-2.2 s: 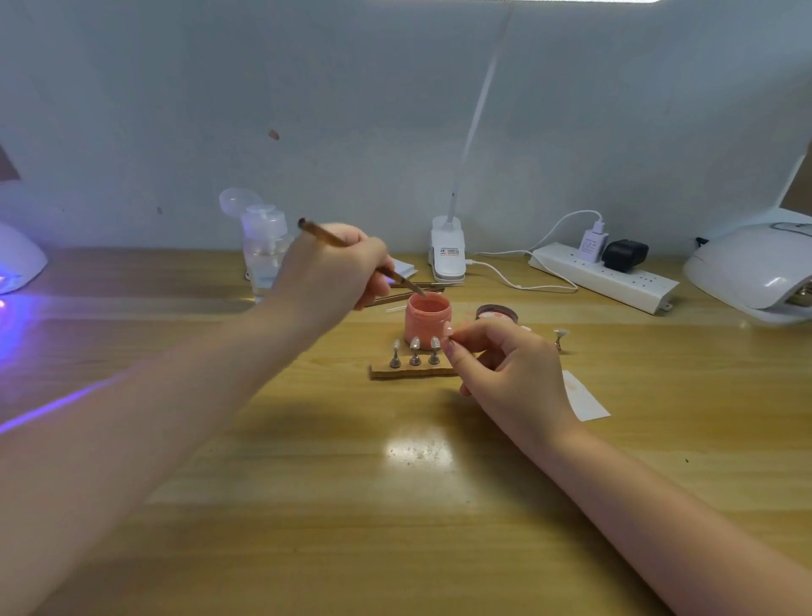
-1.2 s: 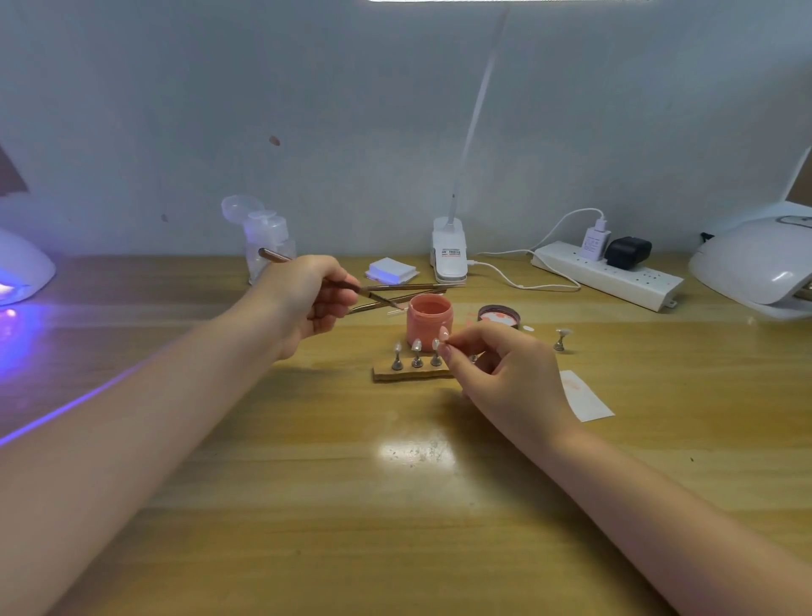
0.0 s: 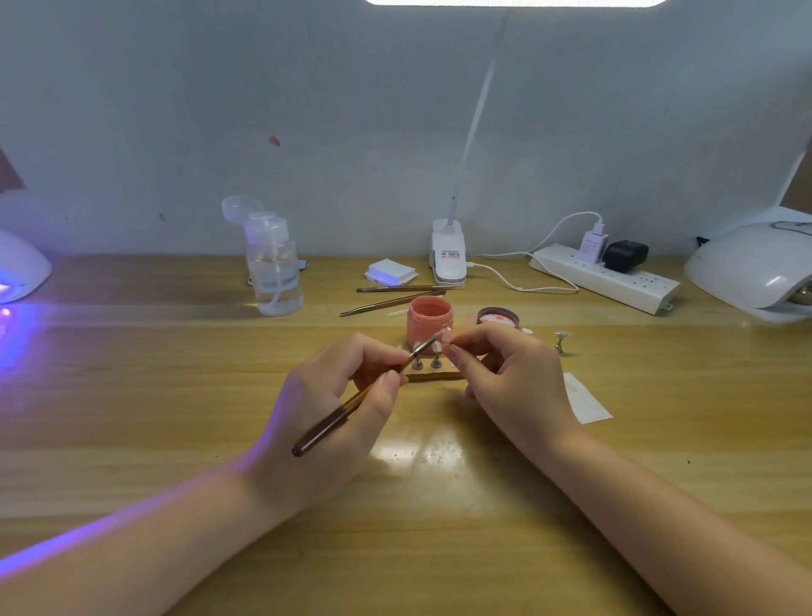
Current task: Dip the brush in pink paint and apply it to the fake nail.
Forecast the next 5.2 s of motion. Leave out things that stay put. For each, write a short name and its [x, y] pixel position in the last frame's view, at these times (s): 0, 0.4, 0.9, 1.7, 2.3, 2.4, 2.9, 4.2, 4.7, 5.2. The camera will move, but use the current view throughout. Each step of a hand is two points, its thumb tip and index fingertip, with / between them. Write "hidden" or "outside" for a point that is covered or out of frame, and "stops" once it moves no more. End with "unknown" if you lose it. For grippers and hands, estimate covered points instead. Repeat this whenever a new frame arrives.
brown nail brush: [368, 392] [365, 386] [368, 378] [372, 385] [374, 374] [379, 377] [358, 388] [371, 260] [342, 279] [368, 353]
left hand: [398, 370]/[411, 358] [394, 366]/[410, 355] [393, 361]/[409, 352] [401, 368]/[413, 360] [400, 365]/[415, 344] [405, 371]/[420, 351] [387, 369]/[405, 363] [382, 266]/[389, 271] [353, 283]/[362, 287] [394, 339]/[412, 327]

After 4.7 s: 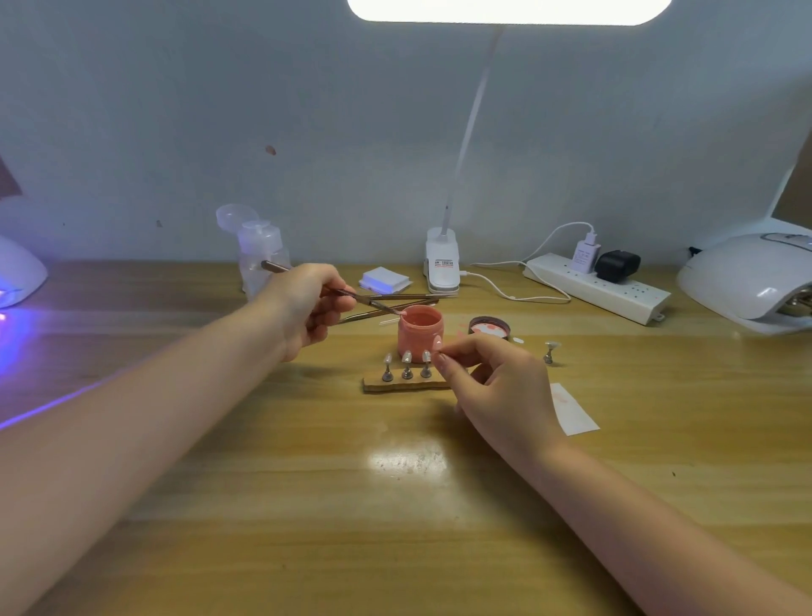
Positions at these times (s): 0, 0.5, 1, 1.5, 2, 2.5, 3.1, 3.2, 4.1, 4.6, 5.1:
brown nail brush: [334, 288] [354, 364] [363, 383] [359, 396] [358, 384] [351, 386] [359, 392] [349, 396] [360, 404] [357, 380] [349, 387]
left hand: [345, 292]/[353, 297] [381, 350]/[399, 338] [395, 367]/[407, 355] [393, 376]/[407, 370] [387, 367]/[400, 357] [375, 371]/[396, 369] [392, 376]/[404, 368] [379, 376]/[397, 369] [391, 387]/[408, 379] [388, 367]/[402, 353] [381, 371]/[394, 367]

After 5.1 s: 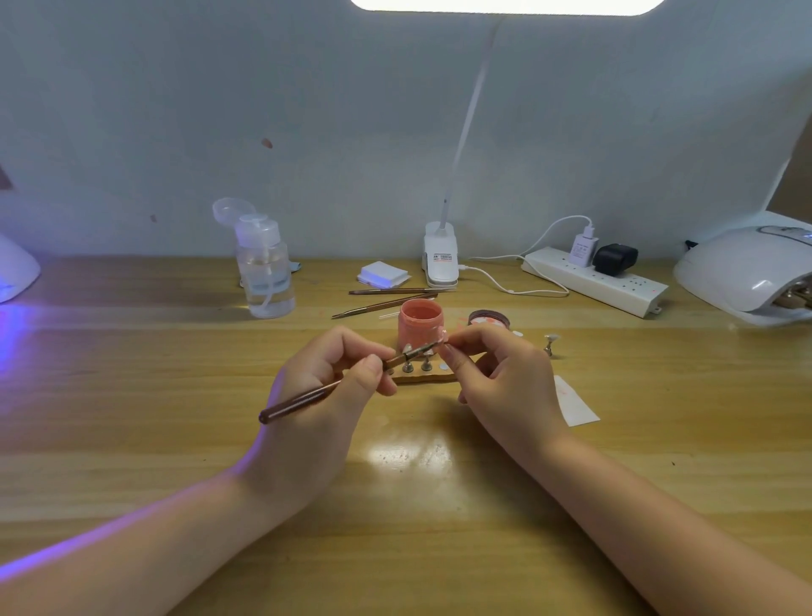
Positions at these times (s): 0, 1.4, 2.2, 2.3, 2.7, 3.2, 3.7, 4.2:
brown nail brush: [351, 380] [341, 358] [346, 360] [348, 360] [348, 360] [360, 382] [369, 385] [355, 397]
fake nail on metal stand: [440, 337] [448, 352] hidden hidden hidden hidden hidden hidden
fake nail on metal stand: [426, 359] [426, 359] [436, 355] [436, 354] [431, 359] [441, 345] [443, 335] [445, 335]
left hand: [383, 363]/[395, 359] [364, 344]/[385, 340] [368, 345]/[390, 343] [368, 346]/[390, 344] [367, 347]/[390, 345] [391, 363]/[403, 345] [397, 367]/[414, 347] [385, 372]/[405, 368]
right hand: [441, 351]/[438, 343] [446, 354]/[450, 363] [434, 354]/[440, 366] [434, 352]/[439, 363] [434, 355]/[438, 371] [444, 351]/[439, 343] [445, 343]/[439, 335] [446, 342]/[438, 333]

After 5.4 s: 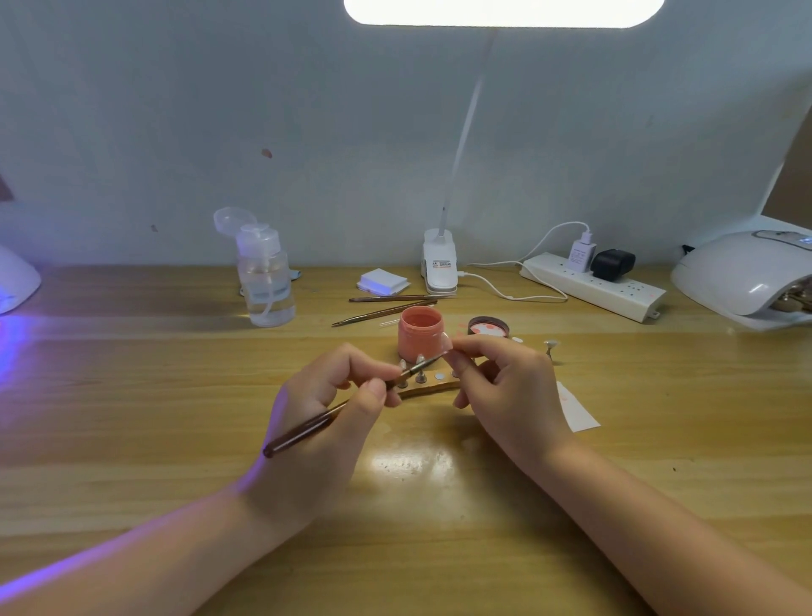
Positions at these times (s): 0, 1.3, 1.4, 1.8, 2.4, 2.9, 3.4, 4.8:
brown nail brush: [355, 401] [374, 274] [383, 264] [403, 282] [330, 288] [333, 331] [357, 397] [358, 392]
fake nail on metal stand: [445, 344] [435, 366] [435, 365] [432, 370] [437, 367] [443, 350] [441, 348] [445, 342]
left hand: [383, 379]/[402, 377] [384, 262]/[394, 282] [392, 260]/[401, 279] [416, 291]/[417, 299] [335, 290]/[353, 295] [351, 313]/[369, 311] [386, 380]/[405, 372] [390, 373]/[406, 366]
right hand: [447, 351]/[440, 346] [436, 376]/[431, 372] [434, 374]/[432, 372] [433, 378]/[429, 374] [439, 372]/[436, 374] [444, 359]/[438, 356] [445, 357]/[442, 353] [446, 349]/[441, 337]

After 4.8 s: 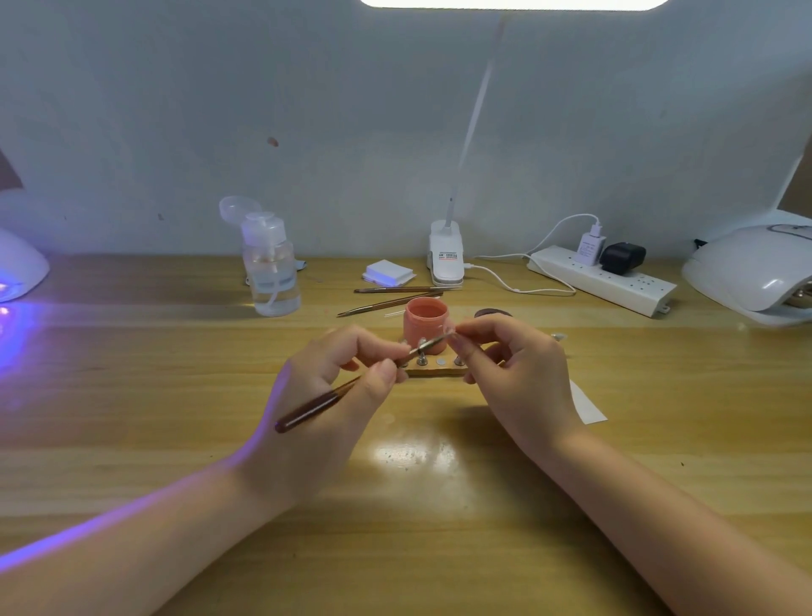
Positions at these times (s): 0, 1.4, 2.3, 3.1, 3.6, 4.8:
brown nail brush: [363, 380] [356, 362] [370, 380] [360, 389] [363, 376] [367, 366]
left hand: [395, 362]/[411, 355] [378, 341]/[398, 329] [398, 362]/[418, 347] [389, 366]/[414, 360] [392, 357]/[414, 342] [394, 348]/[414, 333]

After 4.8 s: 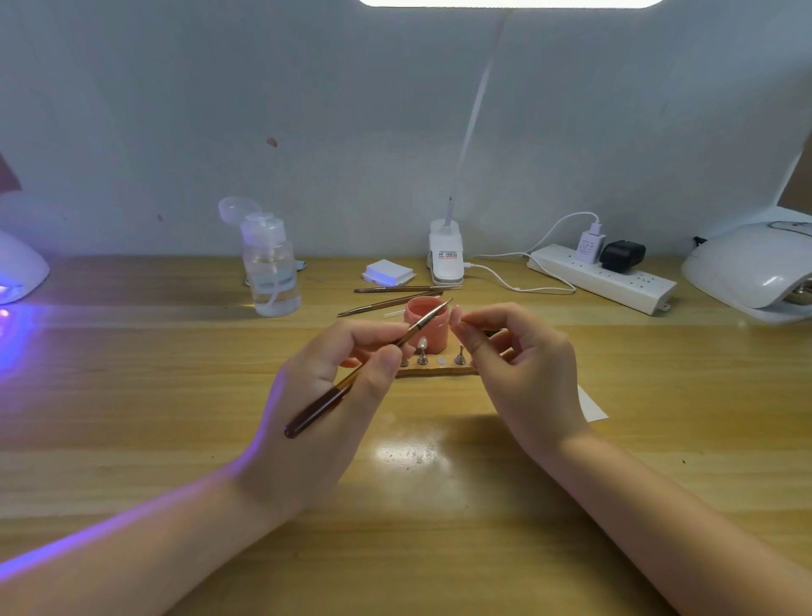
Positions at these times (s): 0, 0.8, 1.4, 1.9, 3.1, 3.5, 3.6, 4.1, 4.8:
brown nail brush: [368, 366] [357, 381] [361, 316] [361, 332] [334, 331] [340, 334] [340, 336] [342, 336] [396, 265]
fake nail on metal stand: [455, 318] [461, 317] [451, 338] [448, 360] [432, 351] [437, 357] stops
left hand: [395, 348]/[414, 332] [388, 359]/[409, 352] [375, 300]/[389, 298] [378, 315]/[396, 315] [354, 319]/[362, 311] [355, 323]/[370, 315] [358, 324]/[371, 315] [356, 324]/[373, 318] [405, 263]/[411, 282]
right hand: [457, 328]/[456, 320] [458, 327]/[458, 321] [452, 343]/[447, 346] [444, 353]/[447, 359] [469, 353]/[479, 322] [467, 356]/[479, 360] [460, 353]/[472, 359] [454, 347]/[458, 358] [452, 352]/[458, 359]

